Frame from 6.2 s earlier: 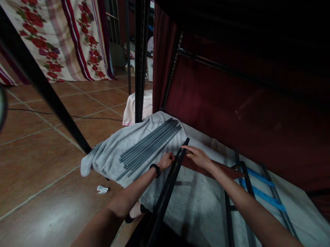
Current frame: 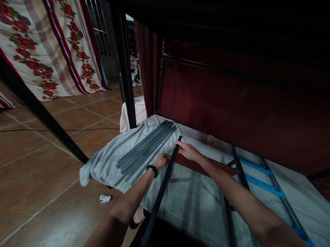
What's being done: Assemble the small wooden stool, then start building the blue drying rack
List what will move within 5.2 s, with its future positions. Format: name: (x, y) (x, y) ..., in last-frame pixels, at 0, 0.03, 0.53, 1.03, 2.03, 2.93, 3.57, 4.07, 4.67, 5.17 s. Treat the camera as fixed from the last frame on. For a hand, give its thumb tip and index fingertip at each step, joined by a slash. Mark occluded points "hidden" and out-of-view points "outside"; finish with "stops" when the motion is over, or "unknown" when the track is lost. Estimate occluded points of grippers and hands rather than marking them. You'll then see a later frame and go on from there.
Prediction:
left hand: (171, 160)/(170, 160) (171, 160)/(170, 160) (170, 160)/(170, 160) (171, 160)/(169, 160) (173, 148)/(171, 152) (178, 146)/(176, 146) stops
right hand: (179, 151)/(173, 146) (179, 151)/(173, 146) (178, 152)/(173, 146) (178, 152)/(173, 144) (178, 151)/(175, 141) stops

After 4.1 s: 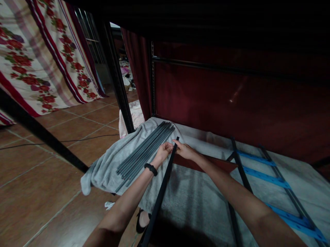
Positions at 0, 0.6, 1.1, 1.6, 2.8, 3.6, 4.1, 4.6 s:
left hand: (176, 146)/(173, 148) (175, 145)/(173, 149) (176, 147)/(173, 148) (170, 159)/(169, 161) unknown

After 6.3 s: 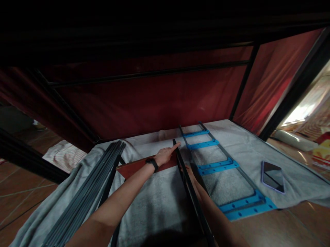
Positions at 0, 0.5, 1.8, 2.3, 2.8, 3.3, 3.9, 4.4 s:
left hand: (171, 156)/(178, 144) (168, 157)/(176, 149) (166, 156)/(174, 146) (166, 156)/(174, 144) (166, 156)/(173, 143) stops

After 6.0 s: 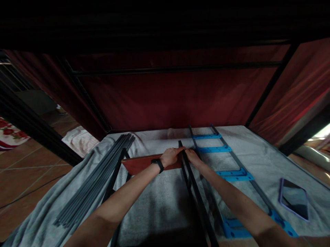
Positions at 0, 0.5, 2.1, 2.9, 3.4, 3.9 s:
left hand: (175, 156)/(185, 148) (175, 156)/(183, 146) (181, 156)/(187, 150) stops
right hand: (184, 149)/(184, 155) (186, 151)/(185, 156) (188, 161)/(185, 162) (187, 161)/(186, 162) (186, 163)/(186, 165) (186, 163)/(187, 166)

